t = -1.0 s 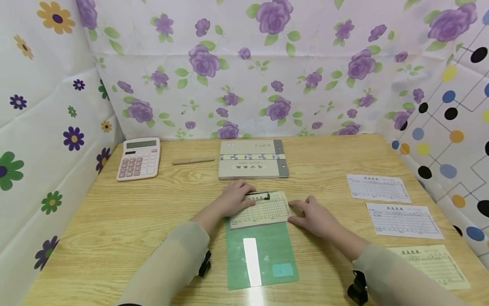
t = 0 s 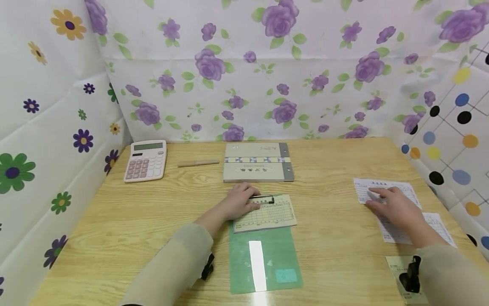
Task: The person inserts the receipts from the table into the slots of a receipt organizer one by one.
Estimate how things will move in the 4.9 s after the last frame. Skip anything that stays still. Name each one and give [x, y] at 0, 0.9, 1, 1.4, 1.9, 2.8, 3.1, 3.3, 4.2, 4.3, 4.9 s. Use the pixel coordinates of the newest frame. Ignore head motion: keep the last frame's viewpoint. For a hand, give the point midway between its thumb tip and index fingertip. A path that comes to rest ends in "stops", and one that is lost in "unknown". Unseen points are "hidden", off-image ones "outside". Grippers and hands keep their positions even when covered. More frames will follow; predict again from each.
white paper receipt: [384, 190] [379, 192] [375, 192] [352, 191] [340, 191] [333, 195] [331, 197] [329, 199] [325, 188] [323, 187] [288, 217]
right hand: [360, 194] [391, 192] [387, 191] [362, 188] [349, 189] [343, 189] [340, 187] [338, 186] [334, 178] [332, 176] [296, 202]

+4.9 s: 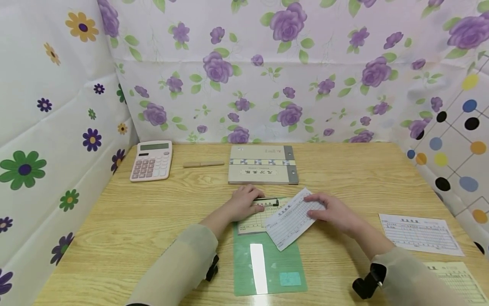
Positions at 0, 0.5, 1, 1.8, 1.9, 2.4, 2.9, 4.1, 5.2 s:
white paper receipt: [294, 219] [279, 228] [274, 231] [270, 229] [269, 229] [268, 221] [267, 214] stops
right hand: [301, 205] [289, 212] [284, 214] [279, 216] [279, 217] [277, 213] [276, 210] [291, 214] [377, 213]

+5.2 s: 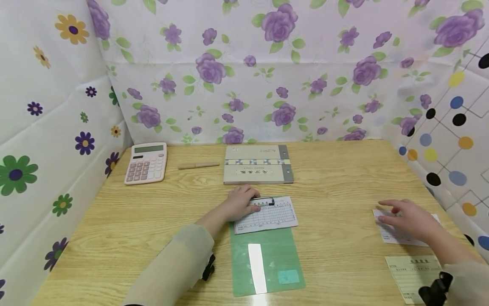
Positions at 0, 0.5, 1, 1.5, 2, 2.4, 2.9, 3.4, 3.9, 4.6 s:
white paper receipt: [405, 233] [405, 233] [411, 228] [391, 223] [353, 215] [344, 212] [344, 212] [341, 211] [331, 206] [313, 205]
right hand: [371, 209] [401, 218] [420, 227] [404, 221] [366, 212] [354, 210] [354, 210] [351, 207] [342, 196] [324, 191]

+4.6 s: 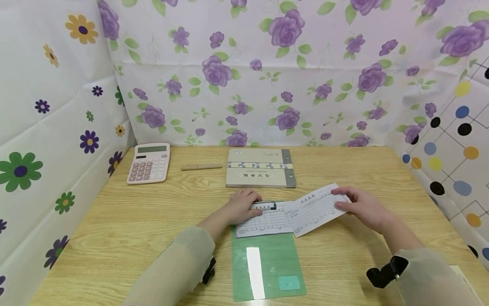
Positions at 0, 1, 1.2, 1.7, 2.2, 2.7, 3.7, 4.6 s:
white paper receipt: [316, 210] [269, 234] [267, 232] [266, 231] [265, 229] [264, 219] stops
right hand: [327, 196] [280, 217] [279, 218] [276, 219] [275, 216] [275, 211] [298, 216] [399, 245]

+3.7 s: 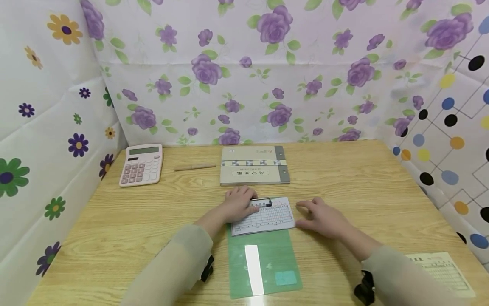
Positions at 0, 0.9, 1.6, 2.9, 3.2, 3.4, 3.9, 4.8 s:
yellow paper receipt: [436, 273] [436, 273] [405, 264] [359, 231] [357, 228] [355, 225] [351, 224] [334, 217]
right hand: [292, 212] [391, 236] [409, 241] [381, 226] [378, 225] [376, 224] [370, 220] [351, 209]

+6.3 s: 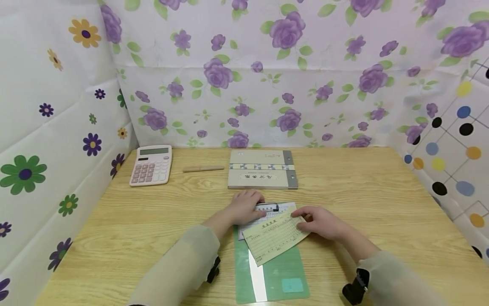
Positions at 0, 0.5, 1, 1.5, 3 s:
yellow paper receipt: [276, 235] [274, 234] [271, 233] [269, 229] [268, 224]
right hand: [290, 218] [286, 218] [283, 218] [283, 216] [280, 215]

